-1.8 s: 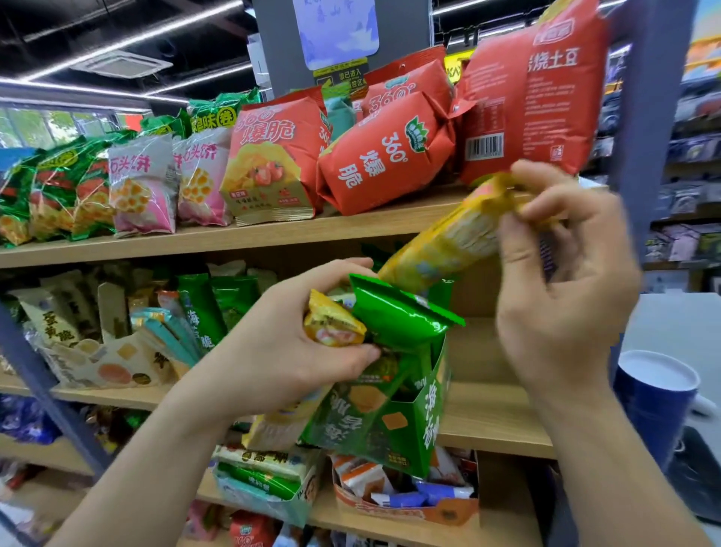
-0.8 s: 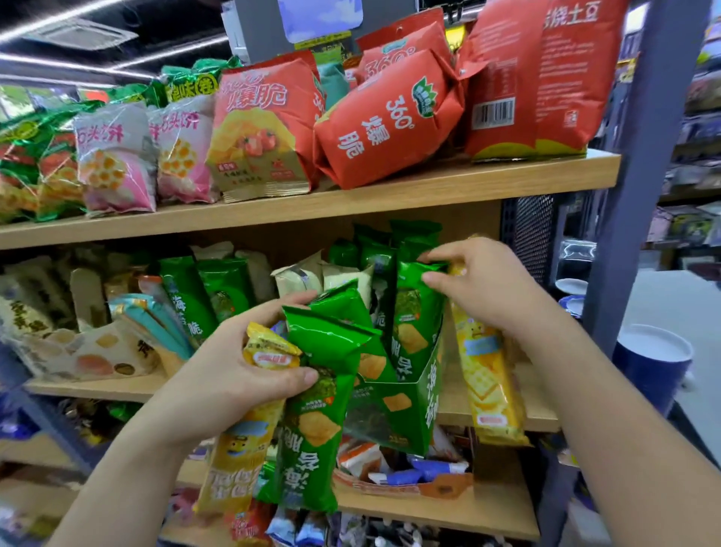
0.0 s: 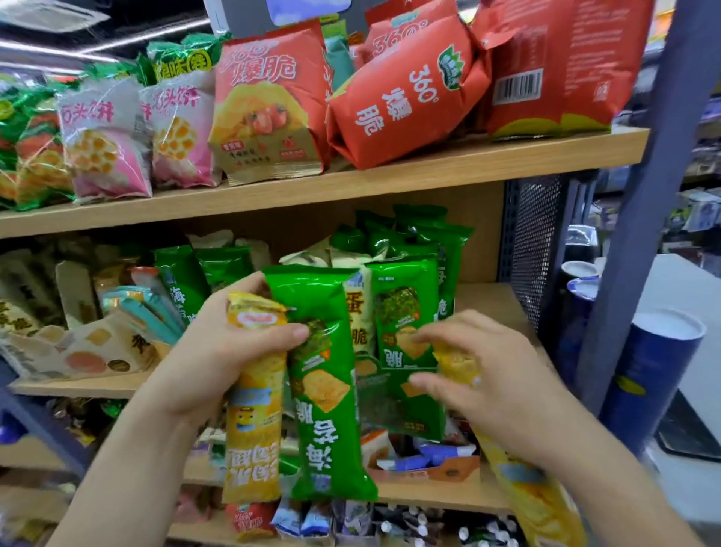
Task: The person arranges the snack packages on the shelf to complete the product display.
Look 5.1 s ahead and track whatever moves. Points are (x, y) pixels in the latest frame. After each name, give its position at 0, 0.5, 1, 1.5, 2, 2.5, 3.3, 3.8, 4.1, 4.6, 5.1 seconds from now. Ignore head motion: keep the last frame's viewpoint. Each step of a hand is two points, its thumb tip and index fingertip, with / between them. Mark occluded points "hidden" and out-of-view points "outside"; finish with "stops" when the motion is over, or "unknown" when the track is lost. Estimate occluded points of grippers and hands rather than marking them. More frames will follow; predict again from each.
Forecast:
yellow wafer bar pack: (518, 468) (520, 438) (509, 437) (488, 380) (485, 365) (471, 399) (382, 454) (218, 442) (154, 440) (159, 415) (5, 449)
yellow wafer bar pack: (255, 400) (255, 421) (310, 363) (271, 364) (238, 365) (216, 340) (252, 345) (124, 542) (103, 535) (71, 487) (37, 390)
green seaweed cracker pack: (323, 383) (317, 403) (448, 316) (514, 232) (461, 243) (398, 275) (396, 232) (396, 232) (396, 232) hidden hidden
green cardboard display box: (400, 400) (422, 361) (390, 366) stops
cream egg-yolk cracker pack: (356, 305) (356, 305) (356, 305) (376, 286) (331, 295) (315, 286) (368, 297) stops
left hand: (316, 347)/(314, 296) (311, 361)/(293, 332) (342, 278)/(351, 261) (364, 287)/(357, 251) (320, 285)/(309, 263) (299, 267)/(298, 234) (252, 249)/(248, 246) (210, 481)/(234, 414) (186, 472)/(180, 426) (66, 387)/(93, 375) outside/(4, 309)
right hand: (407, 377)/(402, 334) (442, 332)/(446, 313) (450, 314)/(447, 283) (496, 256)/(509, 231) (447, 257)/(462, 228) (386, 289)/(411, 269) (347, 322)/(345, 291) (203, 355)/(259, 281) (139, 411)/(193, 320) (98, 472)/(117, 442) (7, 398)/(33, 395)

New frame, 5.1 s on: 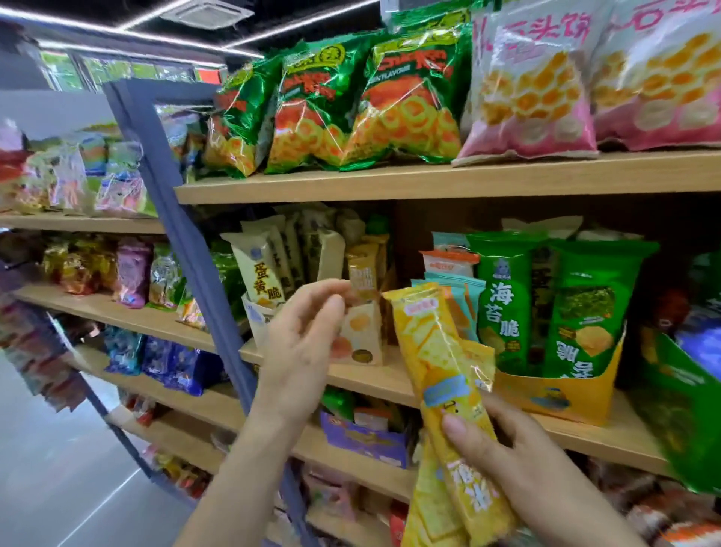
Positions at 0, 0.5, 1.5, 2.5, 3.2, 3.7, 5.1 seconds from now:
yellow wafer bar pack: (437, 485) (335, 450) outside outside outside (707, 460) outside
yellow wafer bar pack: (451, 406) (372, 357) (401, 524) (520, 507) (663, 440) (658, 401) (686, 243)
white cardboard display box: (338, 333) (305, 334) (291, 342) stops
orange cardboard display box: (546, 392) (546, 392) (546, 392) (546, 392) (490, 416) (519, 409) (496, 402)
cream egg-yolk cracker pack: hidden hidden hidden hidden (587, 270) (587, 270) (499, 322)
green seaweed cracker pack: (588, 310) (588, 310) (588, 310) (588, 310) (588, 310) (509, 322) (466, 379)
left hand: (341, 294)/(359, 285) (285, 323)/(300, 322) (411, 488)/(404, 469) (529, 428)/(512, 412) (411, 409)/(422, 405) (518, 343)/(523, 311) (539, 322)/(532, 282)
right hand: (435, 413)/(422, 406) (340, 355)/(385, 331) (437, 510)/(459, 457) (530, 500)/(520, 458) (700, 499)/(643, 414) (690, 458)/(632, 393) (629, 312)/(677, 281)

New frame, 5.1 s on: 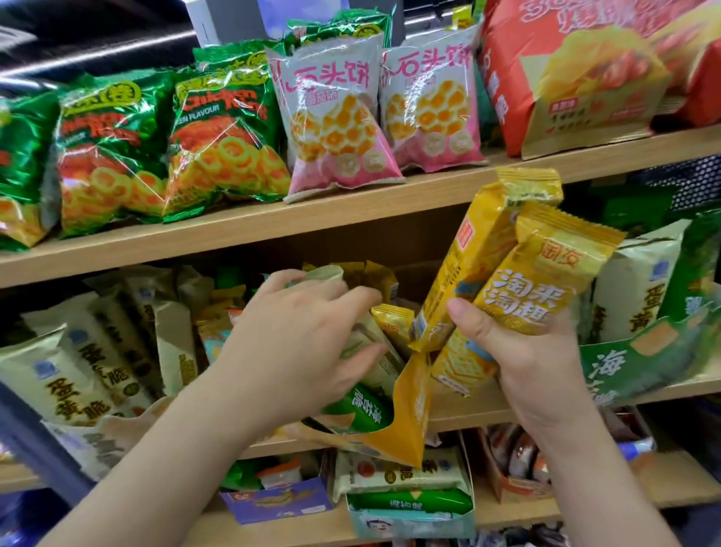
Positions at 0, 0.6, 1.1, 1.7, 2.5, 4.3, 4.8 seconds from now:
yellow wafer bar pack: (520, 299) (528, 307) (463, 332) (473, 358) (448, 333) (508, 247) (439, 298)
yellow wafer bar pack: (473, 248) (372, 246) (352, 262) (384, 279) (395, 251) hidden hidden
orange cardboard display box: (377, 429) (375, 429) (363, 429) (377, 428) stops
green seaweed cracker pack: (355, 406) (338, 388) stops
left hand: (394, 339)/(383, 299) (379, 266)/(374, 212) (365, 278)/(349, 203) (387, 289)/(396, 235) (396, 243)/(382, 195) unknown
right hand: (454, 312)/(474, 282) (477, 287)/(489, 262) (393, 336)/(405, 278) (446, 321)/(422, 292) (389, 296)/(404, 280) (480, 248)/(575, 209) unknown

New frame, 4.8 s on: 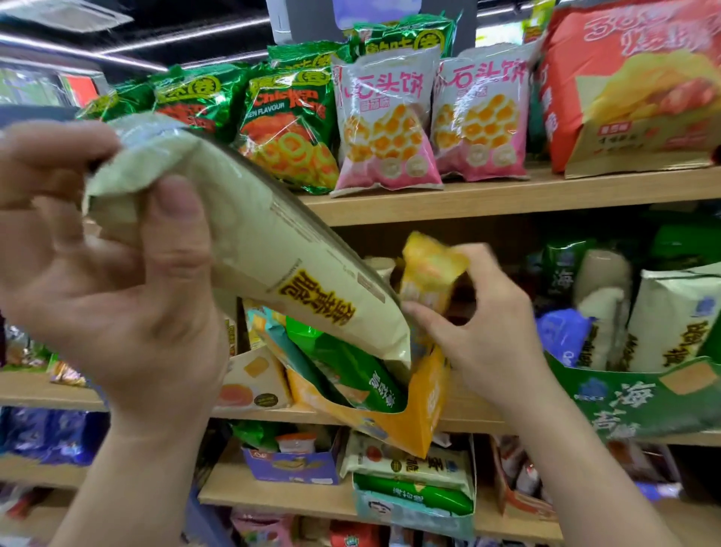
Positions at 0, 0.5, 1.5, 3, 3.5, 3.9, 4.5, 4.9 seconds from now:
yellow wafer bar pack: (458, 302) (405, 330) hidden hidden hidden hidden hidden hidden
orange cardboard display box: (372, 415) (372, 415) (392, 395) (295, 379) stops
cream egg-yolk cracker pack: hidden (322, 328) (447, 309) (190, 283) (226, 315) (147, 303) (131, 326) (138, 337)
cream egg-yolk cracker pack: (220, 304) (220, 304) (220, 304) (220, 304) (220, 304) (220, 304) (213, 306) (193, 304)
green seaweed cracker pack: (349, 370) (366, 358) (401, 335) (382, 314) stops

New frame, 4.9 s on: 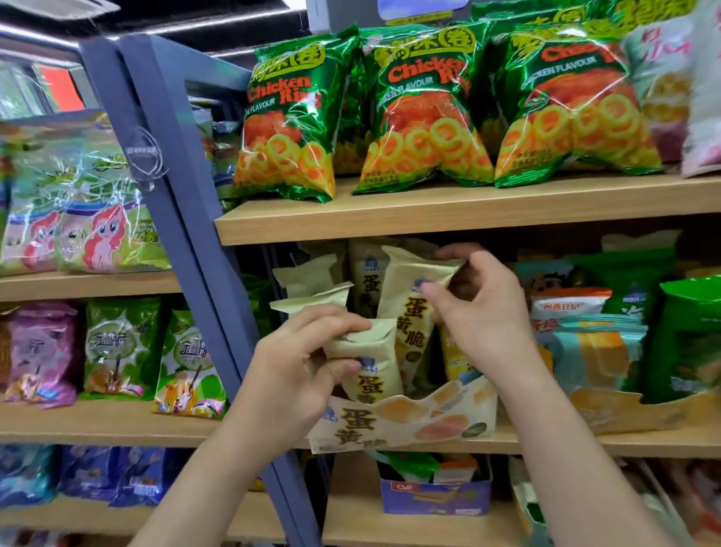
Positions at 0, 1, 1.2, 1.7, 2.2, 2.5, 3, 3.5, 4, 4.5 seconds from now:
cream egg-yolk cracker pack: (366, 361) (373, 328) stops
cream egg-yolk cracker pack: (411, 316) (413, 296) stops
yellow wafer bar pack: hidden (446, 307) (444, 307) (493, 301) (572, 363) (624, 388) (618, 404) outside outside outside
yellow wafer bar pack: (455, 285) (455, 285) (455, 285) (455, 285) (455, 285) (455, 300) (467, 323) (627, 433) outside outside
green seaweed cracker pack: (687, 338) (687, 338) (687, 338) (687, 338) (687, 338) (687, 338) (687, 338) (687, 338) (687, 338) outside
left hand: (353, 360)/(370, 320) (383, 357)/(386, 335) (380, 353)/(380, 334) (392, 345)/(393, 319) (497, 355)/(519, 344) (473, 330)/(458, 335) (489, 308)/(470, 311) (703, 379)/(663, 338) outside/(706, 317) outside
right hand: (423, 281)/(431, 259) (448, 319)/(443, 293) (433, 330)/(425, 319) (493, 322)/(483, 294) (557, 346)/(691, 252) (599, 371)/(674, 288) (593, 388)/(699, 295) outside/(662, 394) outside outside

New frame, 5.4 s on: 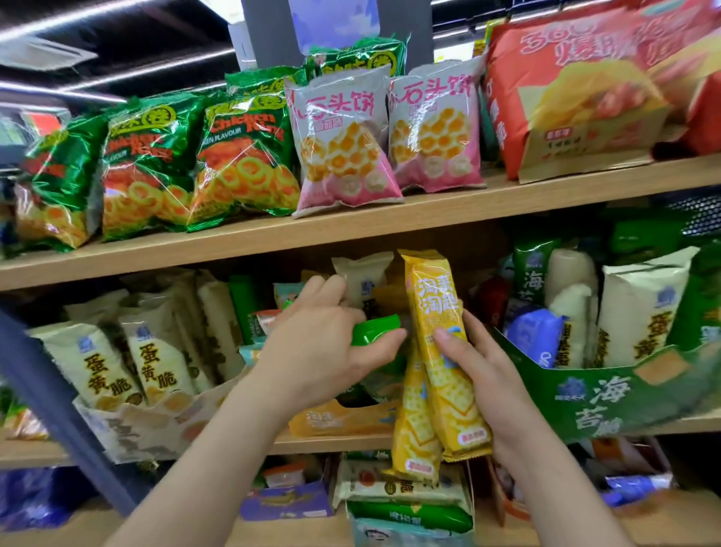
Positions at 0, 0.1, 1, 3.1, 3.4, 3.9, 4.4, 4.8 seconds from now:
yellow wafer bar pack: (415, 412) (419, 422) (416, 463) (419, 452) (473, 460) (230, 378) (209, 489) (192, 493)
yellow wafer bar pack: (447, 355) (448, 363) (428, 381) (393, 356) (427, 363) (172, 439) (144, 419) (118, 409)
cream egg-yolk cracker pack: (363, 282) (363, 282) (370, 282) (260, 380) (284, 367) (76, 326) (202, 352) (208, 333)
green seaweed cracker pack: (377, 350) (367, 364) (345, 357) stops
left hand: (405, 330)/(360, 343) (390, 350)/(357, 349) (376, 308)/(362, 261) (98, 372)/(136, 356) (133, 308)/(140, 308) outside (151, 325)/(151, 321) (156, 314)/(167, 305)
right hand: (419, 338)/(437, 303) (425, 341)/(430, 315) (421, 354)/(404, 330) (363, 357)/(419, 283) (400, 375)/(445, 296) (235, 487)/(254, 384) (161, 419)/(197, 369) (154, 392)/(186, 357)

